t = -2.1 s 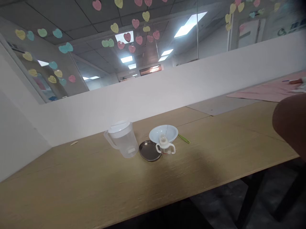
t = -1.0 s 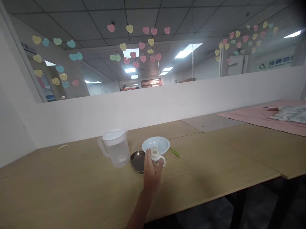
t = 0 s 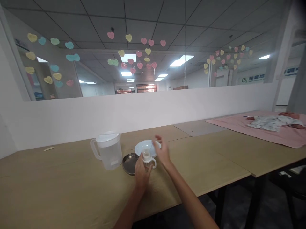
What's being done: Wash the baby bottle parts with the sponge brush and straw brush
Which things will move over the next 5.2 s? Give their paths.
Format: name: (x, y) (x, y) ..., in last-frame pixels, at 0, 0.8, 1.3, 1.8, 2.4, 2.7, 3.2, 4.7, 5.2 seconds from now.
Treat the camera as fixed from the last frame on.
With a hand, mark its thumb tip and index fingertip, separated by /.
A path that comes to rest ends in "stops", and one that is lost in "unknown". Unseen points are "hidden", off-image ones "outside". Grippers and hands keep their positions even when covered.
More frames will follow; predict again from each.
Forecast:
clear bottle cap: (146, 154) (146, 151) (157, 142) (150, 152) (146, 150) stops
white bottle collar with nipple: (147, 158) (147, 158) (147, 158) (147, 158) (147, 158) (145, 158) (146, 157) (145, 156) (155, 143)
right hand: (150, 146)/(154, 139) (144, 158)/(145, 152) (154, 147)/(154, 139) (154, 155)/(148, 152) (150, 150)/(148, 153) (141, 160)/(144, 157) (150, 155)/(147, 145) (143, 158)/(144, 150) (152, 146)/(157, 142)

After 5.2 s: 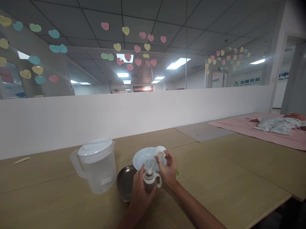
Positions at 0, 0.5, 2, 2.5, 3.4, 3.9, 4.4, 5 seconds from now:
white bottle collar with nipple: (160, 153) (169, 148) (160, 156) (159, 158) (160, 158) (161, 158) (164, 159) (161, 160)
right hand: (158, 158)/(164, 152) (166, 149)/(174, 147) (158, 156)/(159, 154) (160, 154)/(160, 158) (160, 155)/(158, 153) (163, 154)/(159, 153) (159, 154)/(163, 148) (155, 158)/(157, 158)

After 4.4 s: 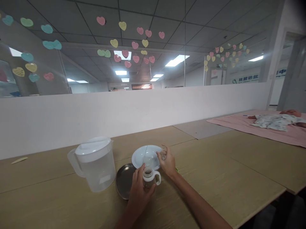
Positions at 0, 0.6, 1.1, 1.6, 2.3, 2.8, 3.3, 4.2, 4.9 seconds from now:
white bottle collar with nipple: (162, 156) (159, 158) (160, 157) (159, 157) (158, 161) (158, 164) stops
clear plastic pitcher with white lid: (97, 164) (97, 164) (97, 164) (97, 164) hidden hidden (101, 156) (117, 157) (116, 156)
right hand: (158, 152)/(161, 146) (154, 156)/(156, 156) (161, 153)/(159, 155) (159, 159)/(159, 152) (160, 154)/(158, 160) (156, 166)/(158, 175) stops

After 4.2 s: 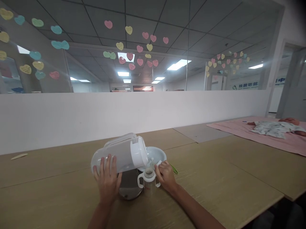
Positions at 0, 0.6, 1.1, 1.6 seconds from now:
clear plastic pitcher with white lid: (120, 156) (118, 156) (118, 155) (125, 160)
left hand: (121, 169)/(115, 157) (120, 168)/(114, 157) (119, 169)/(99, 158) (120, 171)/(106, 160)

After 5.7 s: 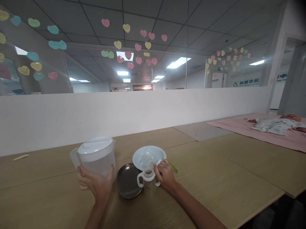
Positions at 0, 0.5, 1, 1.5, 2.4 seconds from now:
clear bottle cap: (147, 160) (147, 160) (147, 160) (149, 159) (143, 151)
sponge brush with green handle: (174, 168) (174, 168) (170, 164) (167, 161) (169, 144)
left hand: (113, 164)/(82, 164) (123, 168)/(120, 160) (138, 162)/(140, 161) (151, 164)/(152, 166) (144, 149)/(146, 145)
right hand: (155, 166)/(158, 175) (156, 166)/(159, 176) (169, 154)/(167, 161) (172, 164)/(170, 165) (177, 154)/(176, 147)

